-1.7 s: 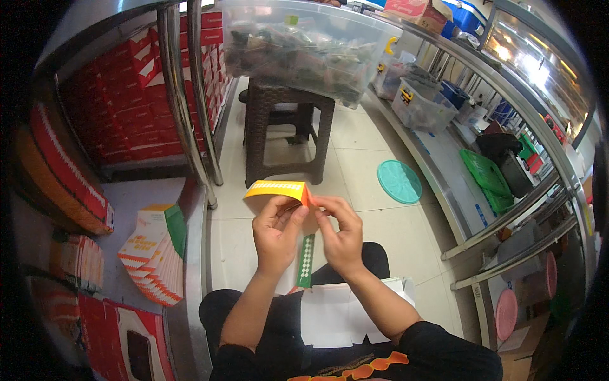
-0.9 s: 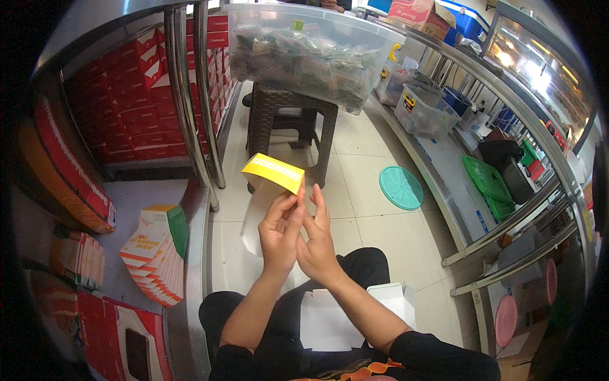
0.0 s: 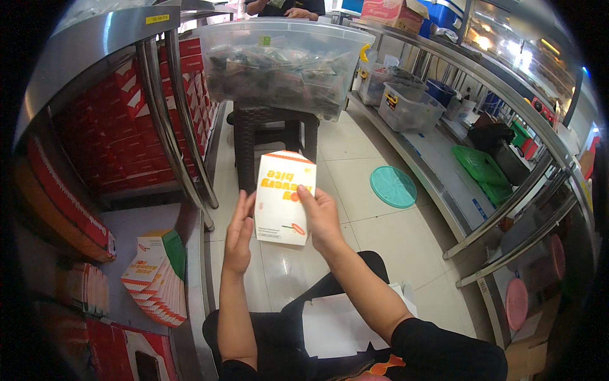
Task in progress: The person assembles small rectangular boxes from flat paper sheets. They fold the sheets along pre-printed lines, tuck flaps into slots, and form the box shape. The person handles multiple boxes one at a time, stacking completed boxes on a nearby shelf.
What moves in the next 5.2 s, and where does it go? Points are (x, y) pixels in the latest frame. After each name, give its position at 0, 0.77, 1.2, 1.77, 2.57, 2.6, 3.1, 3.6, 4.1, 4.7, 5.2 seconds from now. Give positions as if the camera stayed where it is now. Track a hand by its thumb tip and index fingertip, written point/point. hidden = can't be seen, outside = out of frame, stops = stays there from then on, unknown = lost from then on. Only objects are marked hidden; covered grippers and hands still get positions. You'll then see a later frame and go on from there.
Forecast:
printed yellow, green and white paper box: (285, 198) (279, 215) (170, 203) (136, 223) (158, 274) (160, 275) (158, 274) (166, 280) (158, 274) (163, 268) (163, 268)
stack of nested folded boxes: (157, 277) (157, 277) (157, 277) (168, 283) (175, 303) (175, 306) (162, 290) (167, 297) (158, 289) stops
stack of flat white box sheets: (350, 324) (350, 324) (350, 324) (350, 324) (350, 324) (350, 324) (350, 324) (350, 324) (350, 324) (366, 328) (376, 342)
left hand: (261, 217)/(248, 191) (266, 211)/(252, 207) (172, 220)/(164, 213) (155, 248)/(137, 240) (154, 285)/(130, 294) (152, 285)/(129, 290) (137, 262)/(125, 249) (150, 266)/(137, 257) (135, 267)/(127, 261) (309, 301)/(299, 302) (302, 295)/(292, 299)
right hand: (299, 188)/(289, 190) (279, 201)/(272, 196) (181, 211)/(213, 180) (146, 224)/(162, 192) (167, 276)/(164, 242) (168, 277)/(168, 243) (180, 297)/(174, 262) (176, 293)/(164, 262) (272, 311)/(262, 283) (345, 359)/(339, 340) (344, 356)/(339, 348)

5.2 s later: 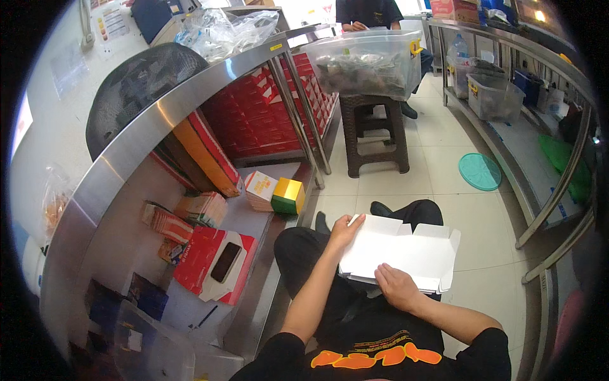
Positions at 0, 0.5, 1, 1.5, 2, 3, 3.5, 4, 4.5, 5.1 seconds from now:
printed yellow, green and white paper box: (400, 253) (390, 263) (392, 254) (403, 271) (399, 260) (402, 246) (386, 235) (426, 178) (417, 144) (350, 149)
stack of flat white box sheets: (400, 257) (392, 272) (403, 271) (396, 250) (376, 226) (362, 212) (362, 212) (391, 253) (399, 260) (387, 253)
left hand: (361, 216)/(356, 225) (342, 240)/(360, 249) (348, 238)/(367, 248) (355, 246)/(372, 251) (355, 236)/(368, 241) (371, 250)/(368, 240) (369, 250)/(365, 243) (371, 287)/(369, 278) (374, 277)/(362, 263) (343, 191)/(324, 174)
right hand: (380, 287)/(378, 275) (373, 288)/(372, 287) (393, 242)/(392, 241) (382, 309)/(378, 287) (389, 294)/(383, 286) (385, 262)/(386, 260) (394, 244)/(396, 241) (434, 193)/(433, 191) (434, 167)/(436, 156) (361, 159)/(362, 148)

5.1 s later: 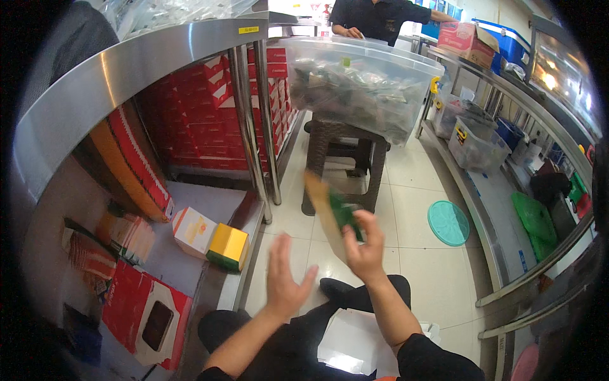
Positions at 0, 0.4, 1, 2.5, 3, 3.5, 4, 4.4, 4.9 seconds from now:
printed yellow, green and white paper box: (333, 214) (288, 275) (286, 274) (289, 276) (293, 279) (297, 282) (311, 295) (311, 290) (334, 201)
left hand: (315, 272)/(291, 246) (275, 256)/(267, 253) (288, 264)/(280, 266) (297, 264)/(290, 265) (301, 267)/(292, 266) (293, 265)/(292, 267) (313, 270)/(306, 273) (297, 263)/(291, 266) (335, 247)/(333, 250)
right hand: (346, 231)/(352, 216) (298, 270)/(299, 264) (288, 274)/(288, 265) (299, 275)/(297, 267) (304, 273)/(303, 264) (300, 276)/(299, 266) (311, 277)/(310, 251) (305, 268)/(300, 247) (330, 233)/(347, 211)

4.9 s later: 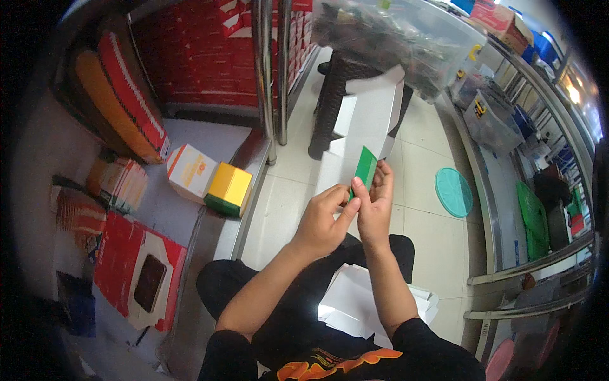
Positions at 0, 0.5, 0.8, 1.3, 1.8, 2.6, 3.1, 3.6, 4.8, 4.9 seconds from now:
printed yellow, green and white paper box: (360, 148) (295, 153) (300, 186) (279, 195) (271, 190) (273, 186) (309, 174) (321, 245) (294, 211) (297, 212)
left hand: (357, 201)/(353, 202) (315, 170)/(316, 158) (304, 172)/(305, 168) (315, 194)/(304, 170) (310, 185)/(305, 169) (316, 191)/(307, 176) (326, 202)/(330, 190) (298, 181)/(306, 160) (317, 187)/(316, 180) (318, 187)/(317, 182)
right hand: (352, 183)/(369, 161) (325, 217)/(333, 174) (330, 219)/(327, 185) (334, 198)/(334, 178) (336, 193)/(335, 181) (331, 191)/(331, 184) (324, 196)/(329, 176) (325, 196)/(326, 199) (335, 186)/(331, 182) (336, 186)/(332, 184)

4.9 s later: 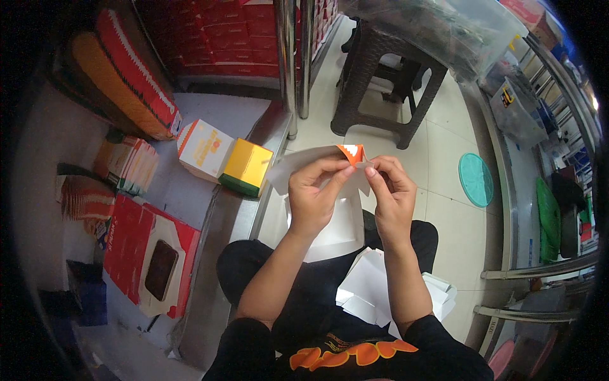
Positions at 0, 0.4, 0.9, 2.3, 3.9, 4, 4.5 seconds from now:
printed yellow, green and white paper box: (324, 198) (308, 180) (332, 184) (381, 182) (349, 166) (345, 164) (350, 156)
left hand: (348, 171)/(348, 164) (351, 172)/(351, 165) (289, 150)/(290, 136) (400, 193)/(372, 146) (337, 184)/(323, 154) (337, 188)/(327, 158) (348, 191)/(324, 152)
right hand: (368, 171)/(363, 168) (350, 182)/(352, 162) (351, 194)/(348, 193) (412, 162)/(403, 142) (354, 195)/(354, 188) (351, 196)/(350, 191) (361, 191)/(363, 176)

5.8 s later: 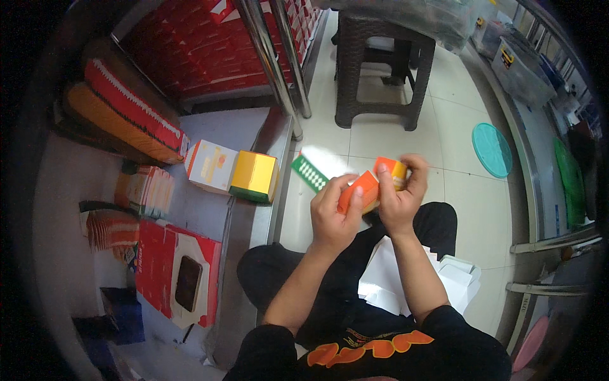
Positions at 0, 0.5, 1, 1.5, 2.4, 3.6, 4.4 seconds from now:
printed yellow, green and white paper box: (347, 183) (334, 171) (340, 197) (348, 205) (363, 165) (231, 156) (233, 171)
left hand: (356, 187)/(356, 179) (340, 173)/(345, 174) (350, 173)/(349, 164) (352, 176)/(353, 170) (295, 163)/(312, 152) (218, 160)/(207, 157) (226, 153)/(213, 140)
right hand: (382, 168)/(393, 167) (351, 182)/(350, 164) (369, 178)/(364, 171) (366, 179)/(363, 172) (401, 159)/(383, 150) (252, 184)/(254, 136) (250, 192)/(245, 148)

